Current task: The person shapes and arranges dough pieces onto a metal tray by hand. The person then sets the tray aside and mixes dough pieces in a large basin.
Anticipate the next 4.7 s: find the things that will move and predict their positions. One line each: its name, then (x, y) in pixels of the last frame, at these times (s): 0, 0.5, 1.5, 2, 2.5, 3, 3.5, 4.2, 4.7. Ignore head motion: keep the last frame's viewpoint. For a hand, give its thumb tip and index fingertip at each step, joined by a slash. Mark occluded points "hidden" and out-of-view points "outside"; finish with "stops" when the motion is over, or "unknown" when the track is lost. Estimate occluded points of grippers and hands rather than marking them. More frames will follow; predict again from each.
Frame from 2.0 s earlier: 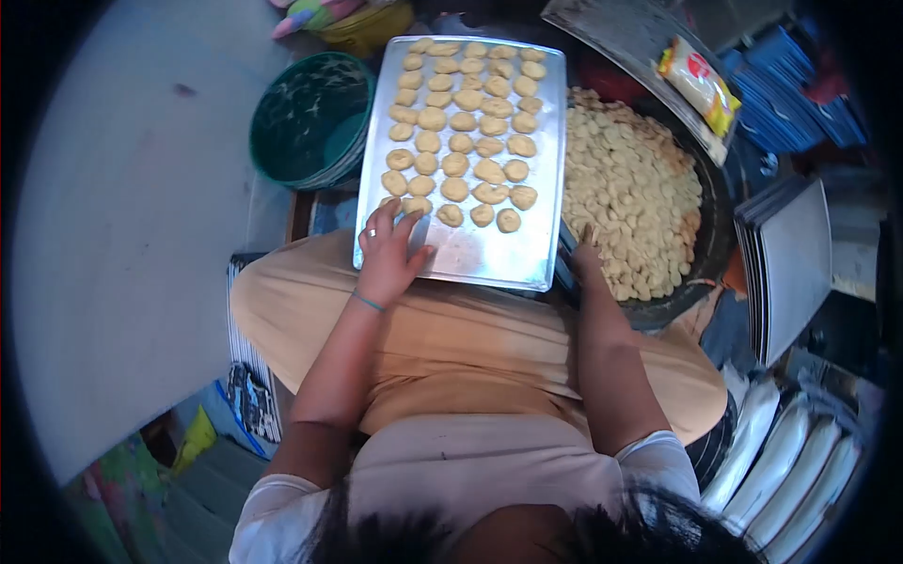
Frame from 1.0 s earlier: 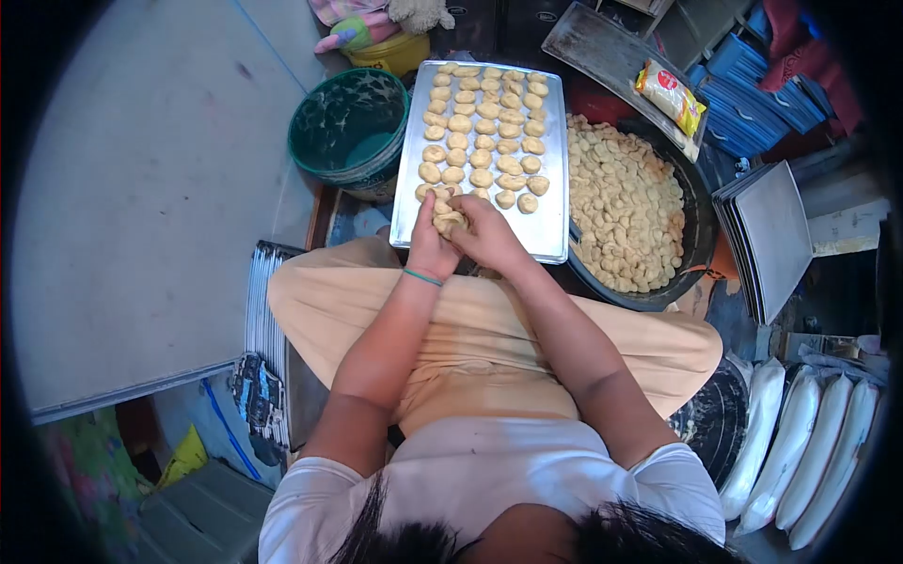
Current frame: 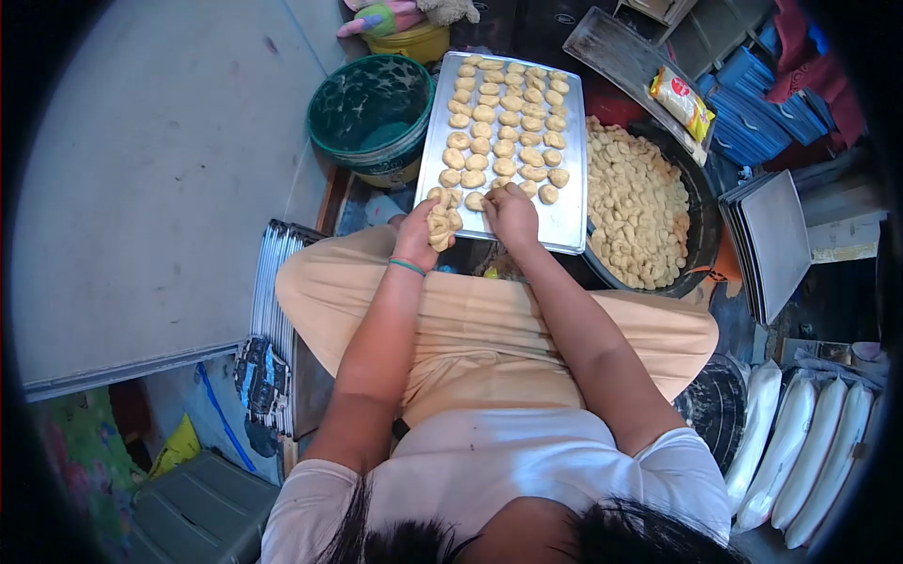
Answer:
handful of dough pieces: (442, 226) (468, 238) (471, 233) (491, 240) (497, 238) (510, 247) (512, 239) (502, 229) (501, 224)
round dough piece: hidden (491, 216) (504, 206) stops
round dough piece: hidden hidden hidden (512, 225) (525, 212) stops
round dough piece: hidden hidden hidden hidden hidden (548, 219) (566, 209) (557, 210) (551, 211)
left hand: (434, 197)/(445, 199) (472, 212)/(484, 215) (470, 209)/(479, 202) (494, 214)/(507, 209) (493, 212)/(507, 208) (523, 230)/(524, 207) (517, 233)/(527, 209) (506, 221)/(516, 205) (505, 216)/(513, 201)
right hand: (484, 201)/(489, 200) (505, 211)/(500, 198) (506, 208)/(509, 194) (520, 224)/(516, 215) (535, 218)/(536, 207) (557, 218)/(556, 208) (563, 217)/(567, 201) (546, 211)/(555, 194) (555, 170)/(558, 155)

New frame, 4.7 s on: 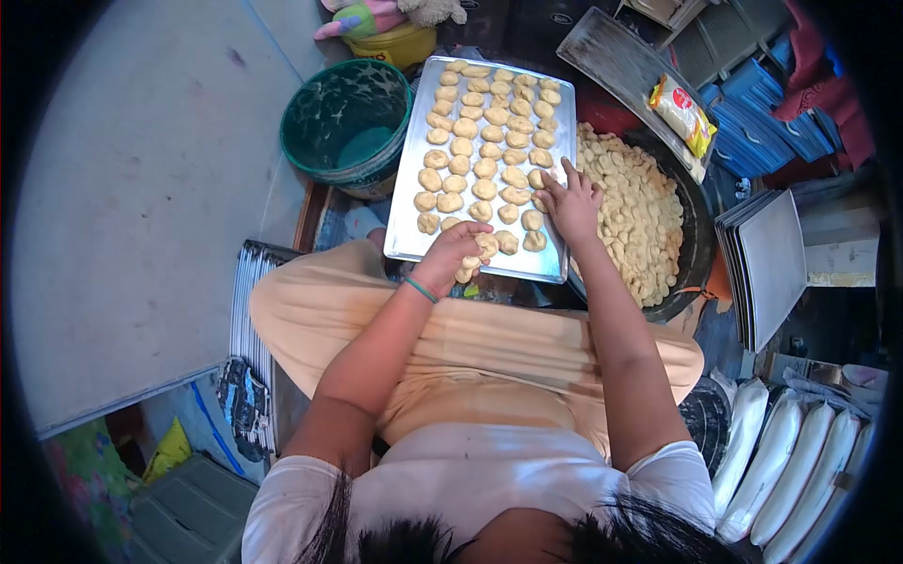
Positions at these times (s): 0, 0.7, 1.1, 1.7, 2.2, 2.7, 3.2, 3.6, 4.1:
empty metal baking tray: hidden hidden hidden hidden (284, 357) (296, 362) (318, 306) (321, 286) (483, 156)
handful of dough pieces: (477, 257) (480, 253) (523, 262) hidden hidden hidden hidden hidden hidden
left hand: (480, 248)/(491, 231) (486, 242)/(498, 230) (535, 246)/(543, 242) (302, 317)/(284, 294) (291, 357)/(266, 345) (274, 376)/(269, 386) (376, 344)/(361, 329) (229, 308)/(207, 301) (371, 174)/(367, 159)
right hand: (540, 193)/(544, 175) (544, 98)/(552, 94) (581, 531)/(633, 511) (375, 330)/(361, 320) (349, 320)/(334, 304) (370, 355)/(355, 330) (374, 452)/(343, 396) (392, 323)/(374, 309) (582, 150)/(585, 135)

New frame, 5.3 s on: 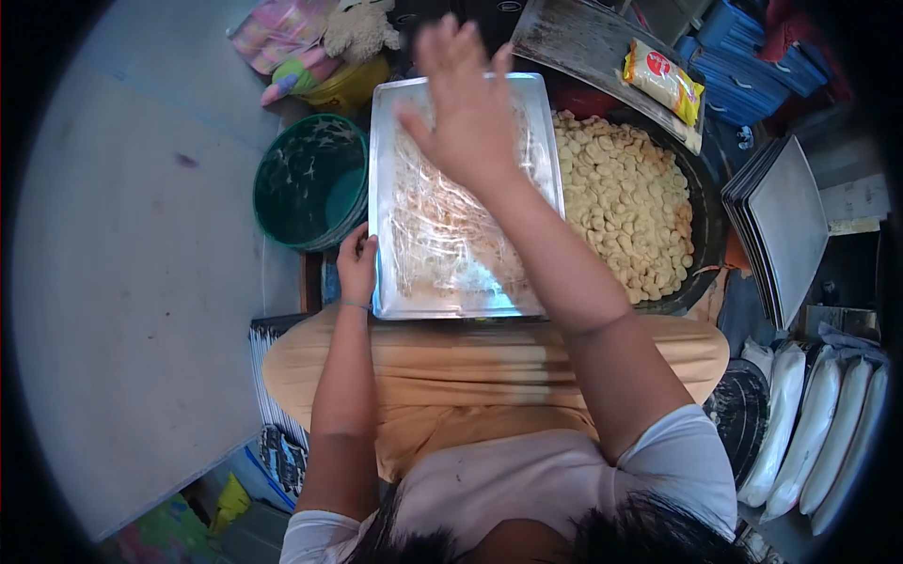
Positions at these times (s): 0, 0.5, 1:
empty metal baking tray: (463, 197) (475, 179) (475, 179)
left hand: (371, 237)/(367, 226) (445, 208)/(433, 187) (571, 193)/(560, 186)
right hand: (393, 107)/(425, 37) (586, 160)/(603, 138) (619, 226)/(624, 223)

